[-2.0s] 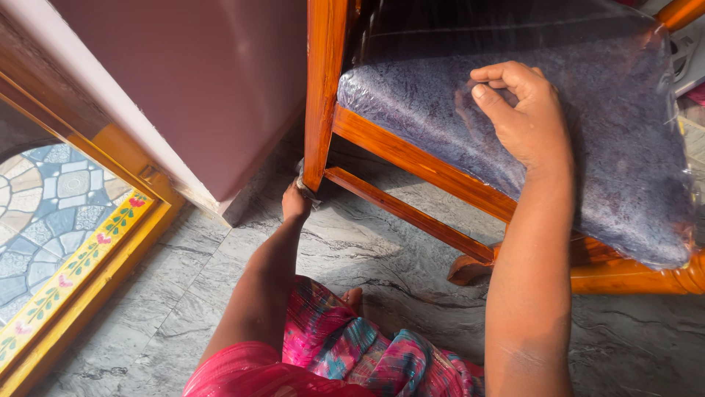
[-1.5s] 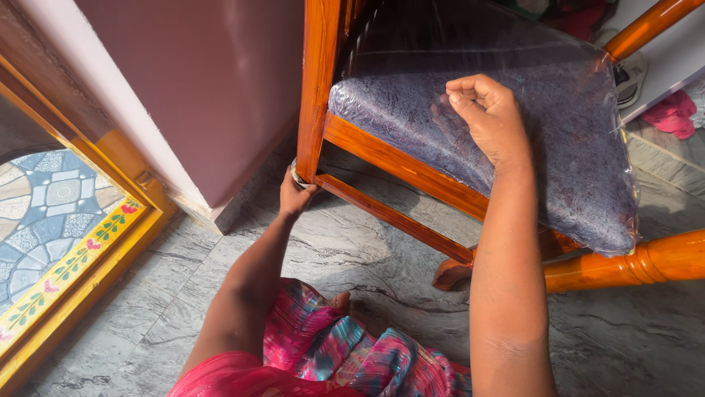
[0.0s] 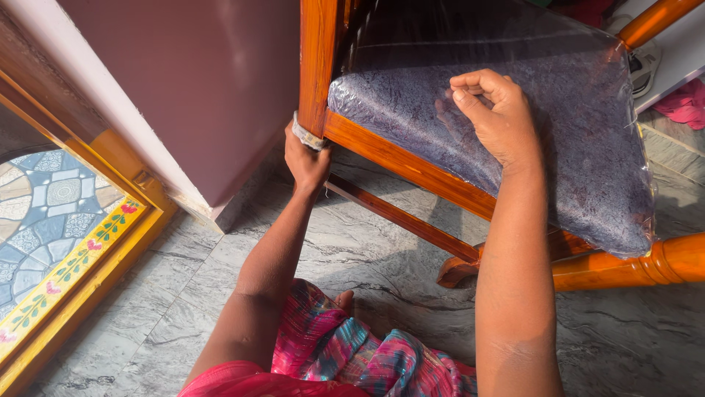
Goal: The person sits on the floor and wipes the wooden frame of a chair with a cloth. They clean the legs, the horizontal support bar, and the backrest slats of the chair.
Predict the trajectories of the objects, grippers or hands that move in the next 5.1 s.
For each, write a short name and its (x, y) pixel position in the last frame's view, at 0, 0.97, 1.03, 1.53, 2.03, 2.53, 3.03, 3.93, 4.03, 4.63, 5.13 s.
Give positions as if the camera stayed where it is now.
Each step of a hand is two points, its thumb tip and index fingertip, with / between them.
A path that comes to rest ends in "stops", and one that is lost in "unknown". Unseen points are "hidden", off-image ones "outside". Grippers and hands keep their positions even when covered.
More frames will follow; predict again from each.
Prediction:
pale blue and white patterned cloth: (307, 136) (299, 135) (303, 116) (305, 126) (308, 135) (310, 144) (305, 187) (346, 186) (362, 198) (373, 210) (368, 198)
left hand: (326, 143)/(299, 117) (323, 152)/(300, 117) (335, 139)/(314, 103) (370, 1)/outside unknown

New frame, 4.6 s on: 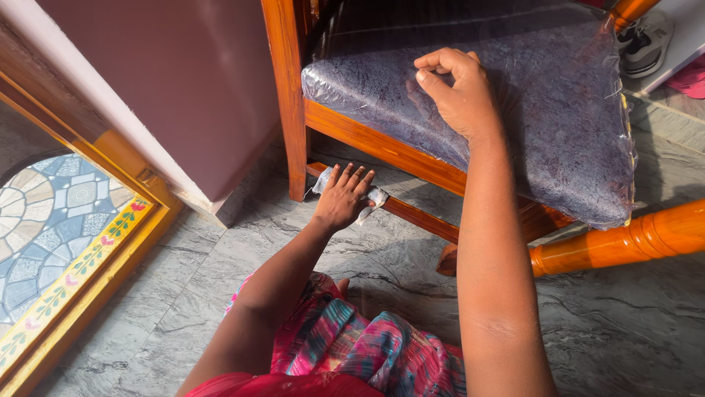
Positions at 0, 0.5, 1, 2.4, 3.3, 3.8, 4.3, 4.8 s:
pale blue and white patterned cloth: (361, 196) (356, 185) (383, 201) (353, 191) (381, 211) (378, 212) (377, 209) (391, 205)
left hand: (371, 200)/(372, 172) (344, 195)/(347, 189) (373, 197)/(378, 184) (339, 180)/(347, 167) (362, 194)/(373, 165) (370, 193)/(373, 186) stops
right hand: (418, 76)/(416, 68) (419, 73)/(418, 65) (417, 68)/(416, 62) (416, 69)/(415, 63) (409, 136)/(411, 124) (402, 214)/(400, 207) (391, 210)/(395, 200) (423, 208)/(422, 205)

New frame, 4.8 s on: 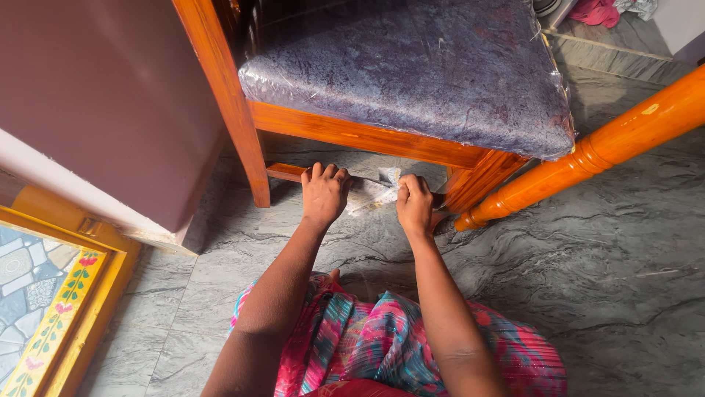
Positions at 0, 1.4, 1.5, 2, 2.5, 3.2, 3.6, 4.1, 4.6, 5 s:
pale blue and white patterned cloth: (372, 192) (376, 195) (377, 200) (373, 195) (370, 198) (311, 187) (245, 182) (373, 189) (387, 202) (399, 194)
left hand: (350, 182)/(344, 176) (384, 188)/(378, 195) (381, 182)/(375, 198) (308, 163)/(299, 180) (289, 176)/(289, 171) (265, 166)/(269, 157) (284, 158)/(278, 162) (340, 190)/(337, 179) (362, 207)/(364, 171) (385, 213)/(373, 180)
right hand: (404, 185)/(403, 182) (406, 178)/(403, 176) (406, 180)/(403, 178) (416, 180)/(412, 173) (391, 187)/(395, 179) (331, 187)/(338, 170) (283, 184)/(287, 168) (403, 194)/(397, 177) (409, 201)/(402, 184) (415, 209)/(411, 186)

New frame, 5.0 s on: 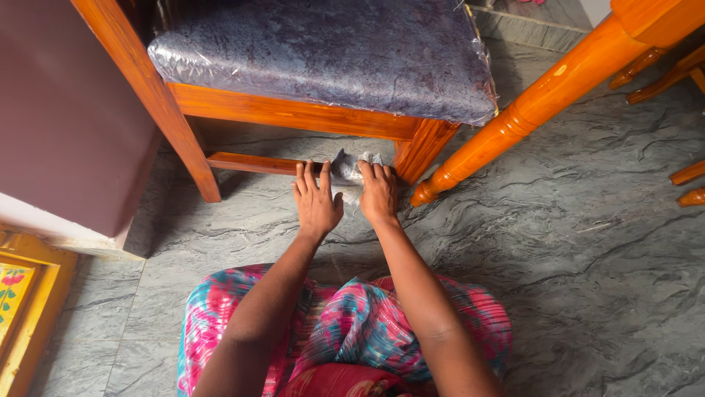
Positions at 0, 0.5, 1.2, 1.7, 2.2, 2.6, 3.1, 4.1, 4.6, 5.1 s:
pale blue and white patterned cloth: (350, 174) (357, 208) (430, 155) (402, 168) (409, 151) (390, 194) (373, 203) (396, 167) (386, 179) (384, 183)
left hand: (339, 194)/(323, 162) (349, 203)/(347, 193) (375, 166)/(374, 160) (349, 166)/(348, 161) (343, 175)/(343, 157) (344, 175)/(340, 158) (343, 181)/(342, 160) stops
right hand: (369, 187)/(361, 165) (362, 218)/(357, 171) (443, 150)/(477, 136) (400, 164)/(441, 148) (405, 142)/(460, 136) (382, 188)/(392, 178) (375, 196)/(383, 189) (406, 153)/(458, 137) (392, 167)/(432, 157) (391, 176)/(426, 168)

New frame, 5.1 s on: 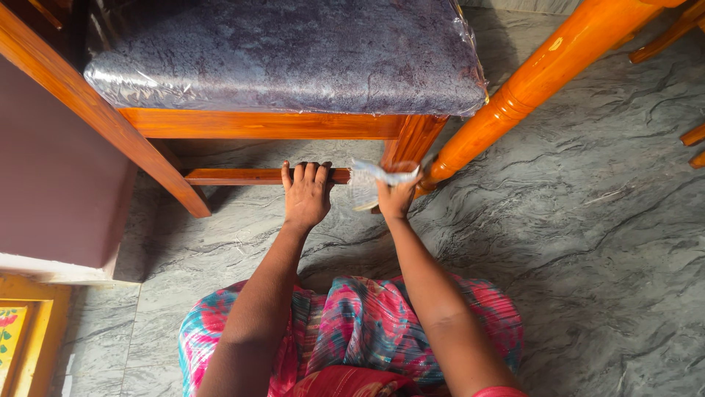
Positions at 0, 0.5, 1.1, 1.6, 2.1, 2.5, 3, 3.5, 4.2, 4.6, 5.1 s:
pale blue and white patterned cloth: (374, 181) (365, 211) (374, 200) (389, 164) (375, 175) (380, 178) (404, 151) (387, 165) (427, 148) (395, 184) (413, 169)
right hand: (381, 172)/(416, 160) (362, 205)/(385, 191) (378, 191)/(382, 177) (394, 146)/(437, 124) (382, 160)/(416, 152) (377, 163)/(421, 152) (393, 144)/(439, 131) (383, 154)/(429, 145) (394, 161)/(397, 151) (372, 189)/(376, 173) (382, 172)/(390, 150)

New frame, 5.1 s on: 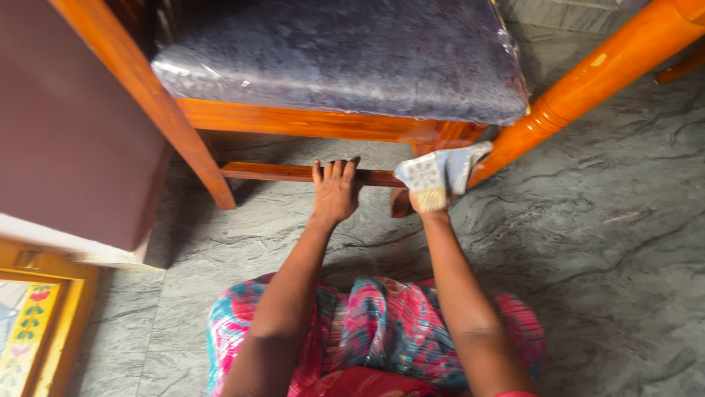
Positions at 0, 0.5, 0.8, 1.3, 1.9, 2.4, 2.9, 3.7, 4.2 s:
pale blue and white patterned cloth: (438, 174) (287, 138) (219, 124) (271, 143) (331, 164) (334, 177) (289, 180) (361, 174) (354, 181)
left hand: (359, 180)/(355, 155) (218, 146)/(217, 139) (148, 157)/(156, 145) (172, 148)/(166, 137) (211, 142)/(178, 136) (215, 141)/(180, 136) (198, 142)/(176, 135) (326, 170)/(316, 162) (325, 165)/(306, 141)
right hand: (407, 175)/(416, 154) (275, 170)/(272, 121) (211, 158)/(203, 121) (250, 216)/(238, 199) (335, 190)/(337, 179) (353, 185)/(345, 161) (238, 179)/(238, 162) (369, 186)/(377, 162) (310, 191)/(318, 161)

